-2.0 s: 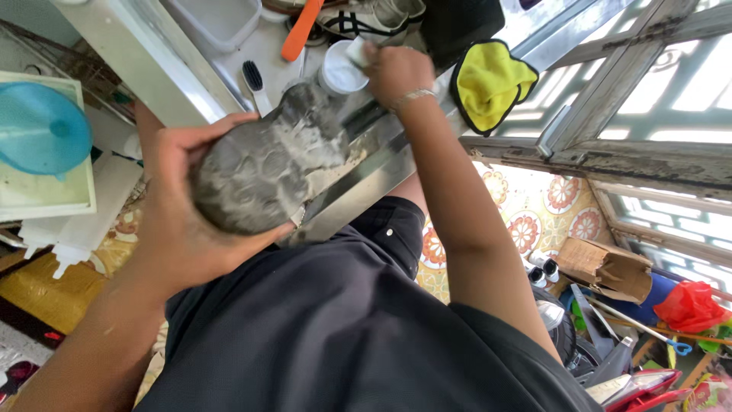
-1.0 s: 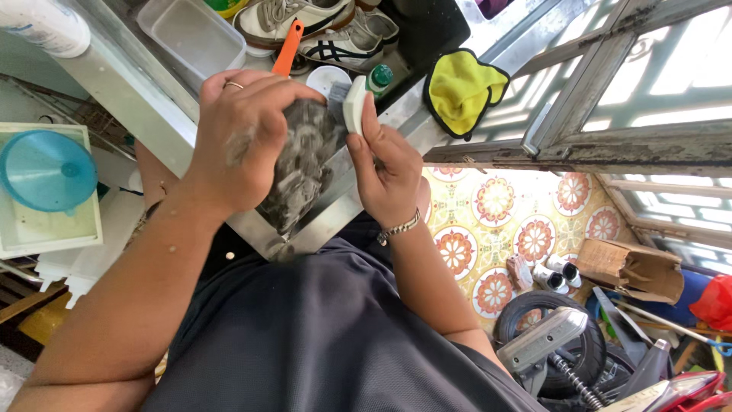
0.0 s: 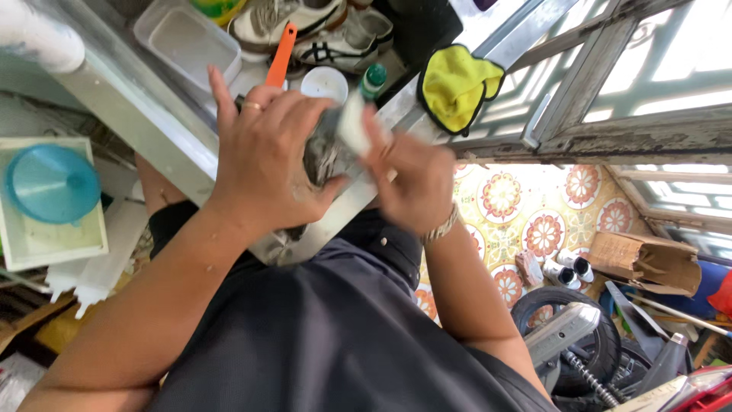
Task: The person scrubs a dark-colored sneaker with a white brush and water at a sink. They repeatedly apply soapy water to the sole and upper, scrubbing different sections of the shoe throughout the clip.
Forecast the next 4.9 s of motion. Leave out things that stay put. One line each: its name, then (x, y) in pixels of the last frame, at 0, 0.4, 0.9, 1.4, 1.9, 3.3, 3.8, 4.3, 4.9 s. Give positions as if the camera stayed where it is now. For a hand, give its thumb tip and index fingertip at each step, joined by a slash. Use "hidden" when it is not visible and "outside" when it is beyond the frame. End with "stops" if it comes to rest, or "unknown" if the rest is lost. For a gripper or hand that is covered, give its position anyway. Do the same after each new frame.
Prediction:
dark soapy sneaker: (318, 158) (312, 161) (311, 132) (304, 135) (286, 150) (281, 141) (277, 140) (274, 148) (272, 155)
white scrub brush: (351, 128) (329, 142) (310, 158) (306, 163) (310, 145) (312, 146) (307, 152) (306, 164) (300, 177)
left hand: (348, 191)/(328, 108) (335, 168)/(329, 109) (326, 172)/(319, 107) (325, 166)/(315, 109) (323, 161)/(308, 99) (248, 111)/(258, 81) (247, 124)/(253, 86) (245, 128)/(252, 91) (245, 133)/(249, 98)
right hand: (356, 161)/(356, 117) (353, 165)/(349, 121) (340, 173)/(336, 132) (336, 178)/(336, 135) (332, 169)/(334, 125) (311, 182)/(311, 148) (313, 191)/(311, 152) (311, 198)/(309, 161) (309, 205)/(308, 169)

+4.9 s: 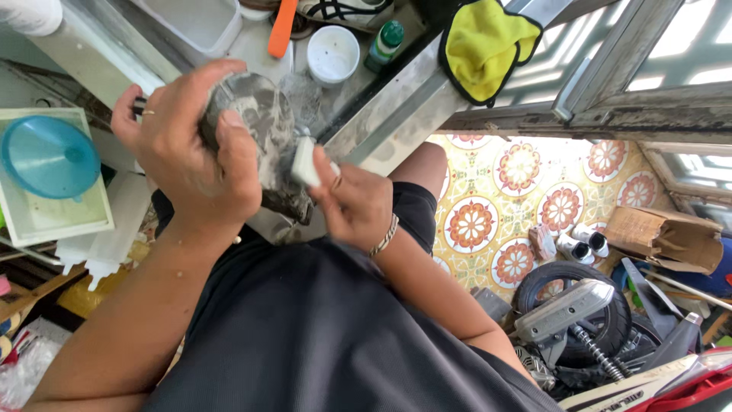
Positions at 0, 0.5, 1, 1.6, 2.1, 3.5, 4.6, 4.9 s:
dark soapy sneaker: (270, 140) (268, 134) (268, 131) (258, 132) (195, 162) (265, 165) (256, 162) (255, 164)
white scrub brush: (303, 161) (307, 168) (298, 173) (298, 169) (324, 40) (279, 140) (262, 154) (241, 141)
left hand: (238, 116)/(242, 72) (240, 113)/(243, 68) (236, 116)/(244, 72) (234, 124)/(217, 72) (186, 202)/(120, 133) (255, 239)/(243, 204) (257, 224)/(243, 197) (257, 229)/(243, 201)
right hand: (312, 191)/(311, 153) (314, 189)/(312, 151) (309, 191)/(310, 154) (316, 186)/(313, 147) (340, 56)/(341, 43) (300, 166)/(289, 127) (282, 184)/(275, 145) (272, 175)/(261, 138)

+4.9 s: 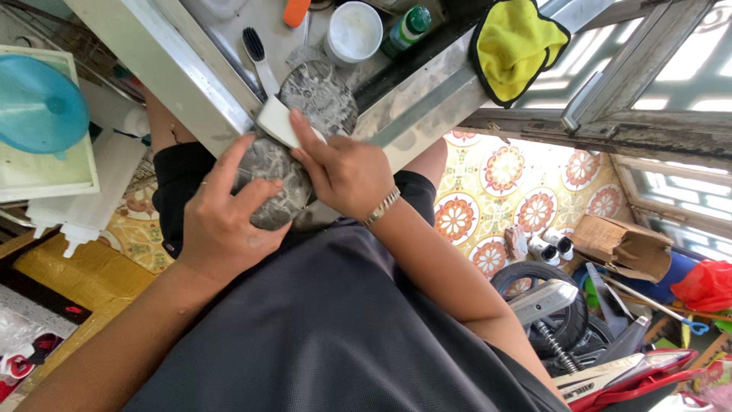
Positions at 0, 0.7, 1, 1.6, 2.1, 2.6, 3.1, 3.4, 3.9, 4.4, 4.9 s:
dark soapy sneaker: (292, 147) (293, 147) (290, 144) (285, 140) (282, 140) (282, 138) (319, 112) (312, 119) (292, 134) (309, 134) (344, 111)
white scrub brush: (278, 121) (289, 123) (316, 154) (282, 120) (272, 113) (293, 109) (384, 126) (382, 67) (352, 18) outside (381, 65)
left hand: (286, 215)/(278, 185) (289, 211)/(279, 184) (288, 211)/(276, 184) (284, 203)/(271, 178) (284, 207)/(272, 178) (286, 205)/(276, 173) (311, 206)/(274, 190) (312, 200)/(244, 112) (305, 164)/(249, 75) (314, 137)/(269, 51) (365, 126)/(363, 31)
right hand: (305, 160)/(300, 119) (311, 159)/(306, 119) (323, 175)/(318, 136) (310, 158)/(301, 118) (303, 154)/(296, 113) (312, 141)/(308, 101) (392, 98)/(372, 97) (362, 128)/(358, 76) (364, 36)/(370, 29) (374, 6)/outside (385, 115)/(398, 48)

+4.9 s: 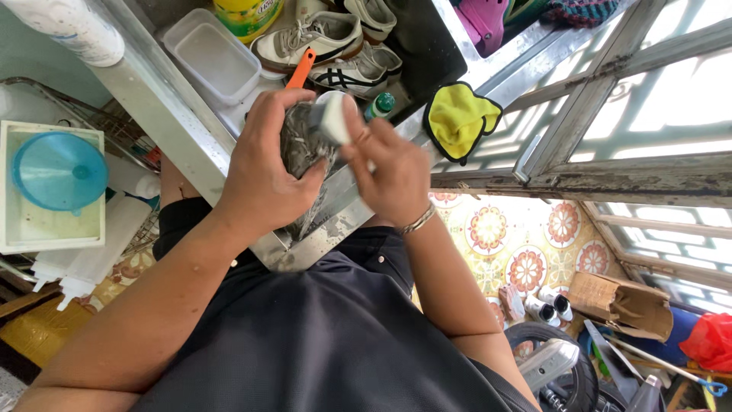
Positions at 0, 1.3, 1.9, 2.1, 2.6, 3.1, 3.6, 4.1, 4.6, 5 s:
dark soapy sneaker: (302, 147) (328, 162) (284, 126) (282, 127) (276, 122) (279, 125) (284, 130) (323, 143) stops
white scrub brush: (332, 118) (356, 138) (376, 138) (359, 156) (341, 176) (330, 183) (353, 173) (366, 134) (363, 118) (348, 119)
left hand: (320, 159)/(309, 94) (352, 175)/(337, 83) (341, 170)/(332, 70) (346, 178)/(329, 78) (341, 181)/(308, 84) (341, 184)/(309, 86) (348, 191)/(311, 78) (350, 158)/(337, 66) (337, 151)/(337, 99) (320, 76)/(329, 84)
right hand: (340, 154)/(340, 105) (367, 165)/(364, 124) (373, 167)/(375, 126) (368, 179)/(366, 140) (357, 192)/(353, 155) (353, 195)/(347, 161) (365, 195)/(353, 163) (361, 164)/(364, 123) (364, 146)/(370, 110) (347, 148)/(357, 115)

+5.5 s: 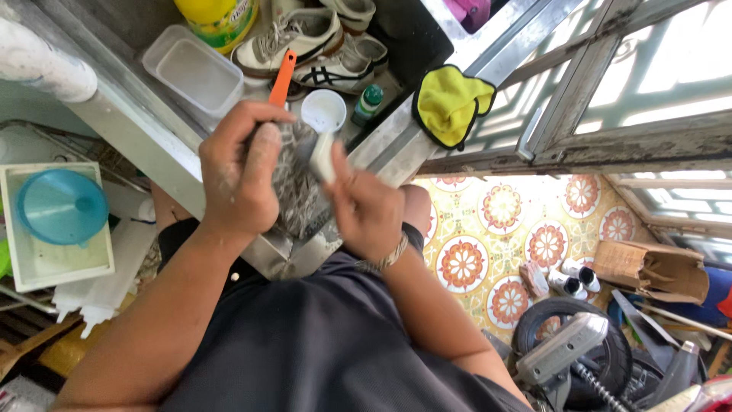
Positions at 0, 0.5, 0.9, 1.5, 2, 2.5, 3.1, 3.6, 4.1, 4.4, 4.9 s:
dark soapy sneaker: (295, 177) (278, 164) (276, 163) (280, 167) (279, 164) (278, 153) (288, 159) (293, 144) (294, 154) (293, 147) (292, 155)
white scrub brush: (321, 158) (293, 156) (299, 165) (307, 151) (315, 171) (317, 143) (321, 149) (298, 176) (306, 173) (301, 175) (320, 153)
left hand: (267, 125)/(285, 117) (254, 114)/(270, 112) (251, 113)/(264, 110) (270, 128)/(272, 112) (261, 129)/(264, 111) (262, 117)/(265, 96) (283, 137)/(275, 97) (265, 106)/(279, 93) (268, 98)/(289, 96) (278, 103)/(285, 90) (295, 118)/(270, 79)
right hand: (330, 175)/(335, 139) (307, 187)/(311, 149) (307, 183)/(311, 144) (312, 179)/(320, 141) (316, 189)/(322, 154) (320, 181)/(326, 150) (317, 179)/(327, 146) (316, 198)/(318, 158) (318, 200)/(322, 165) (317, 202)/(321, 162) (321, 187)/(323, 160)

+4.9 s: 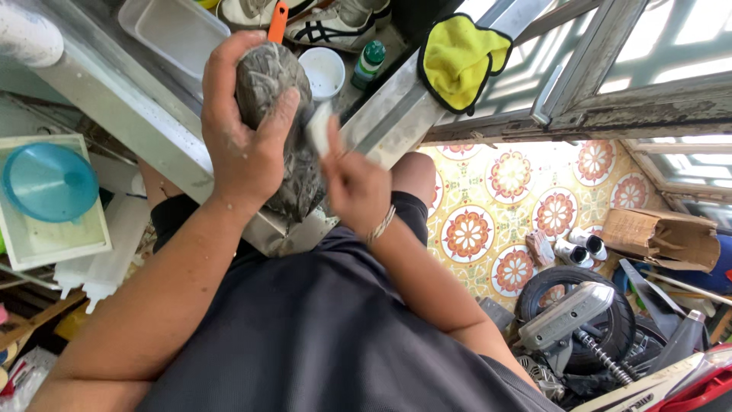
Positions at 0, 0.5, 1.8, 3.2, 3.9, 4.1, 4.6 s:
dark soapy sneaker: (286, 133) (284, 132) (242, 142) (264, 153) (268, 161) (267, 147) (268, 148)
white scrub brush: (318, 130) (305, 171) (326, 56) (269, 185) (284, 155) (262, 173) (247, 181)
left hand: (289, 91)/(259, 45) (284, 97)/(264, 51) (239, 141)/(196, 86) (268, 201)/(236, 160) (278, 212)/(244, 151) stops
right hand: (320, 167)/(321, 138) (312, 187)/(317, 150) (334, 88)/(336, 52) (298, 206)/(290, 180) (297, 184)/(289, 149) (288, 196)/(278, 158) (281, 201)/(269, 170)

